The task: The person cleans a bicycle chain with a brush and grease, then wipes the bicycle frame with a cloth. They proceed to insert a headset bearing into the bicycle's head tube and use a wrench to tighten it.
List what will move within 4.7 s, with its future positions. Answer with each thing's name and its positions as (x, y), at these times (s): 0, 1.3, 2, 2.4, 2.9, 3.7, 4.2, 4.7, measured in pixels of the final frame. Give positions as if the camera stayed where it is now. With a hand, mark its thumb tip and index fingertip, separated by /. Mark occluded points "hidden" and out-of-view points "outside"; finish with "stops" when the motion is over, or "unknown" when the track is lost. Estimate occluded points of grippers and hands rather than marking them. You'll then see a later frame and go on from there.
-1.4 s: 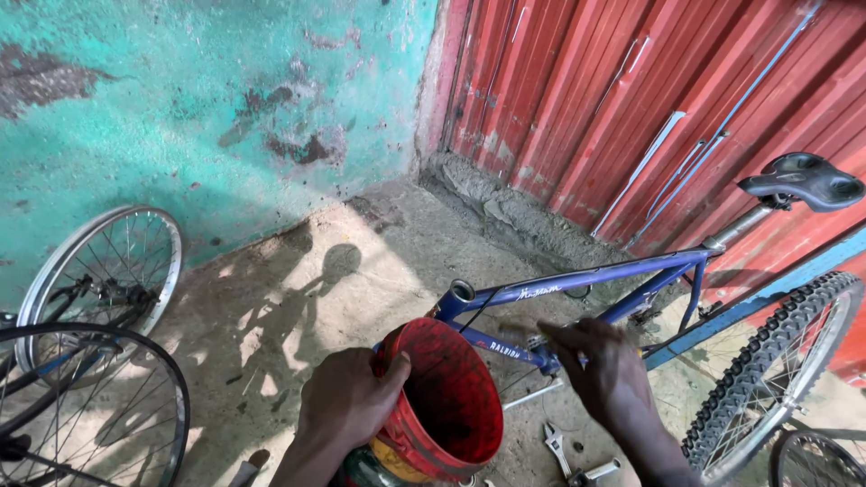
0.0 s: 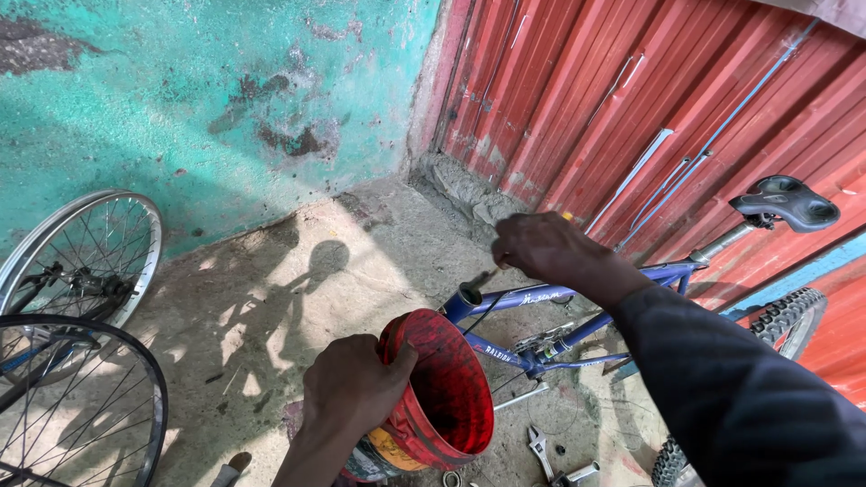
red plastic bucket: (422, 395) (546, 440) outside outside outside stops
small yellow-handled brush: (492, 269) hidden hidden outside outside hidden hidden hidden
dark grey cloth: hidden hidden (606, 451) (607, 448) (554, 417) (463, 410) (445, 415) (442, 424)
left hand: (413, 342)/(381, 374) (494, 400)/(464, 439) (605, 409)/(607, 408) (594, 391)/(602, 401) (562, 365)/(566, 380) (471, 372)/(471, 398) (462, 373)/(460, 395) (473, 412)/(476, 447)
right hand: (498, 256)/(500, 263) (563, 408)/(553, 404) outside outside outside outside outside (560, 480)/outside

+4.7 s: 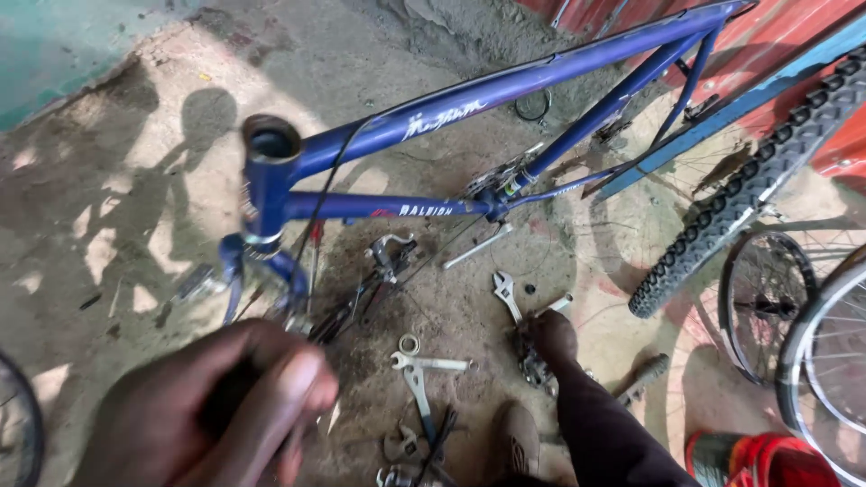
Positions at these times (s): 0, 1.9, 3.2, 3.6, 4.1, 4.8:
dark grey cloth: (237, 395) (237, 244) hidden hidden hidden hidden
black pedal with crank arm: (533, 357) hidden (397, 367) stops
left hand: (303, 357)/(323, 405) (298, 209)/(260, 234) (286, 165)/(263, 112) (281, 161)/(252, 111) (285, 162)/(259, 114) (288, 168)/(266, 108)

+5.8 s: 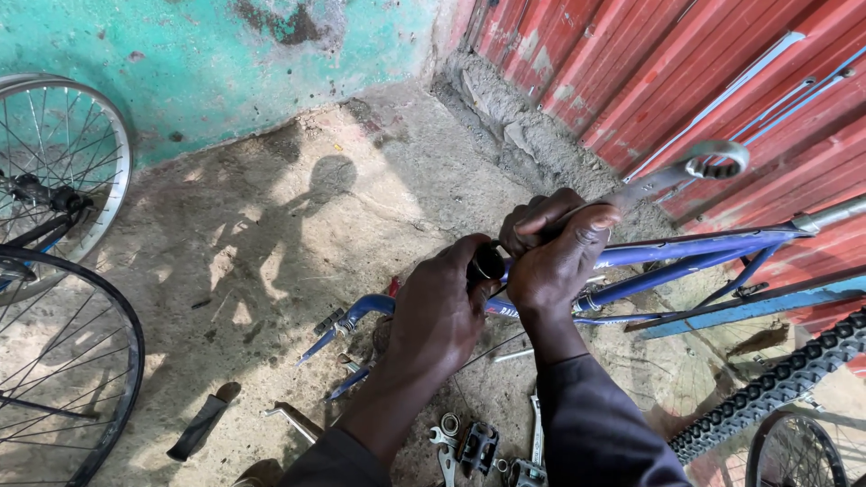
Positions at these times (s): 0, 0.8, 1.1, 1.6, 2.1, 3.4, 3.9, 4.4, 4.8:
large silver combination wrench: (622, 199) (623, 199) (623, 192) (636, 187) (626, 193) (624, 191) (632, 186) (604, 178) (639, 224)
left hand: (491, 284)/(489, 242) (489, 284)/(492, 242) (483, 296)/(491, 262) (492, 285)/(491, 243) (495, 284)/(492, 243) (496, 288)/(493, 248) (487, 256)/(504, 246) (482, 255)/(498, 242) (478, 293)/(480, 244)
right hand: (613, 209)/(525, 229) (633, 198)/(546, 228) (626, 197)/(534, 214) (658, 194)/(577, 204) (614, 185)/(576, 177) (594, 184)/(580, 161) (617, 189)/(560, 179) (575, 179)/(563, 147) (635, 198)/(575, 226)

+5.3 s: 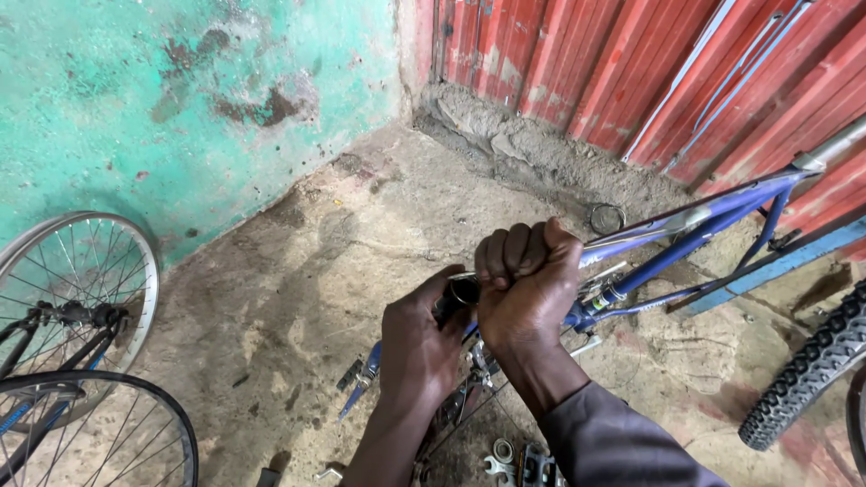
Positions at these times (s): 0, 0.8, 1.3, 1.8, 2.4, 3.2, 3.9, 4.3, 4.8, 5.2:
large silver combination wrench: (589, 248) (586, 246) (566, 208) (558, 193) (549, 196) (561, 197) (561, 197) (551, 191) (539, 193) (524, 185)
left hand: (436, 289)/(469, 284) (453, 299)/(461, 261) (477, 316)/(466, 273) (482, 315)/(467, 272) (478, 313)/(469, 273) (473, 313)/(467, 269) (476, 314)/(466, 273) (474, 320)/(464, 277) (484, 309)/(462, 286) (457, 295)/(455, 274)
right hand: (546, 226)/(538, 268) (547, 218)/(531, 263) (544, 188)/(516, 234) (543, 182)/(496, 227) (537, 190)/(488, 232) (552, 188)/(501, 230) (556, 190)/(508, 229) (552, 182)/(511, 230) (549, 189)/(503, 162) (514, 190)/(510, 148)

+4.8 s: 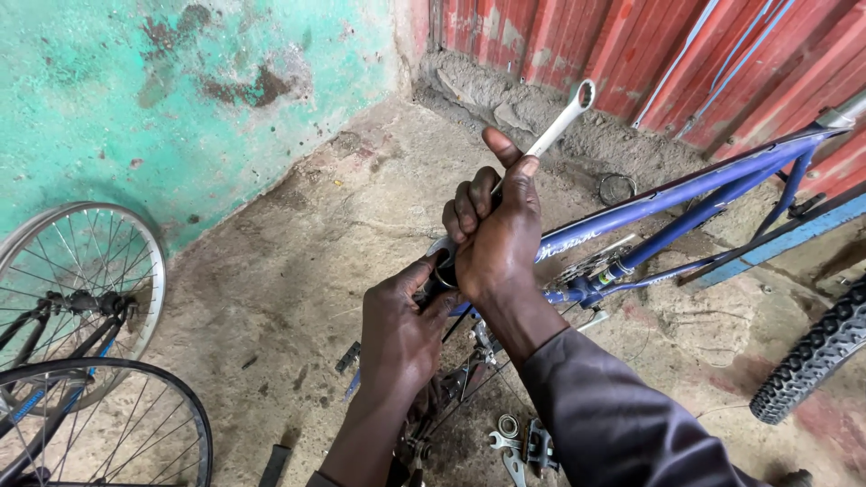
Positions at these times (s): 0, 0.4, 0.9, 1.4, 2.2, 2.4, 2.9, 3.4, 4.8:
dark grey cloth: (425, 399) (429, 394) (447, 394) (453, 388) (451, 394) (453, 393) (457, 387) (456, 386) hidden
large silver combination wrench: (521, 165) (505, 157) (521, 186) (515, 193) (535, 188) (533, 194) (514, 193) (485, 194) (471, 193)
left hand: (468, 290)/(447, 268) (442, 277)/(442, 255) (460, 295)/(447, 244) (458, 283)/(449, 243) (470, 292)/(457, 244) (476, 291)/(459, 245) (476, 288)/(464, 246) (482, 280)/(466, 245) (481, 293)/(468, 255)
right hand: (532, 160)/(482, 133) (493, 163)/(489, 117) (543, 169)/(512, 197) (538, 175)/(507, 196) (569, 173)/(518, 196) (563, 179)/(518, 199) (541, 173)/(508, 195) (509, 155)/(485, 186) (491, 147)/(474, 184)

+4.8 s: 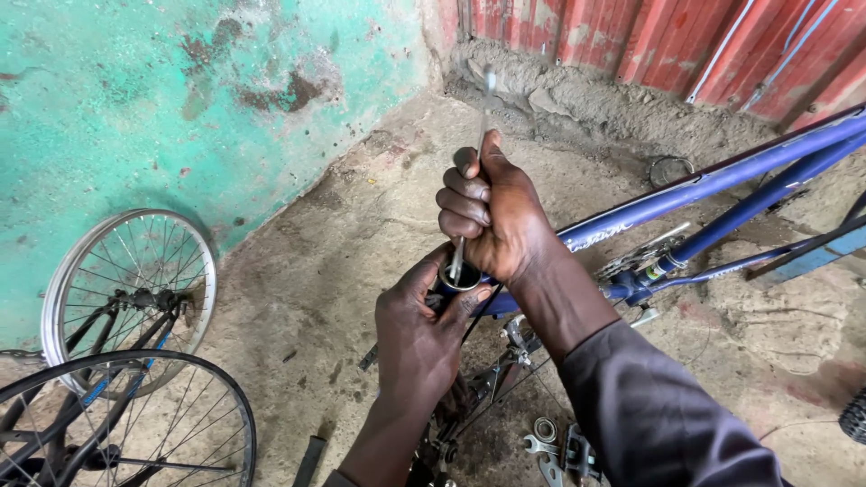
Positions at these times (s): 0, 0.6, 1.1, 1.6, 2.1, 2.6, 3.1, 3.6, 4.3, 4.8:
large silver combination wrench: (474, 183) (534, 133) (566, 227) (578, 302) (585, 297) (569, 308) (595, 289) (592, 251) (565, 234) (536, 286)
left hand: (485, 290)/(470, 249) (490, 302)/(457, 237) (466, 302)/(448, 240) (468, 303)/(448, 239) (463, 301)/(447, 240) (468, 299)/(448, 240) (469, 296)/(450, 238) (459, 300)/(448, 245) (461, 296)/(448, 244) (470, 281)/(457, 245)
right hand: (494, 131)/(475, 172) (529, 77)/(527, 183) (567, 191)/(541, 268) (590, 258)/(536, 313) (596, 237)/(546, 305) (577, 248)/(529, 309) (607, 227)/(556, 288) (588, 190)/(540, 271) (551, 169)/(506, 263) (528, 204)/(476, 286)

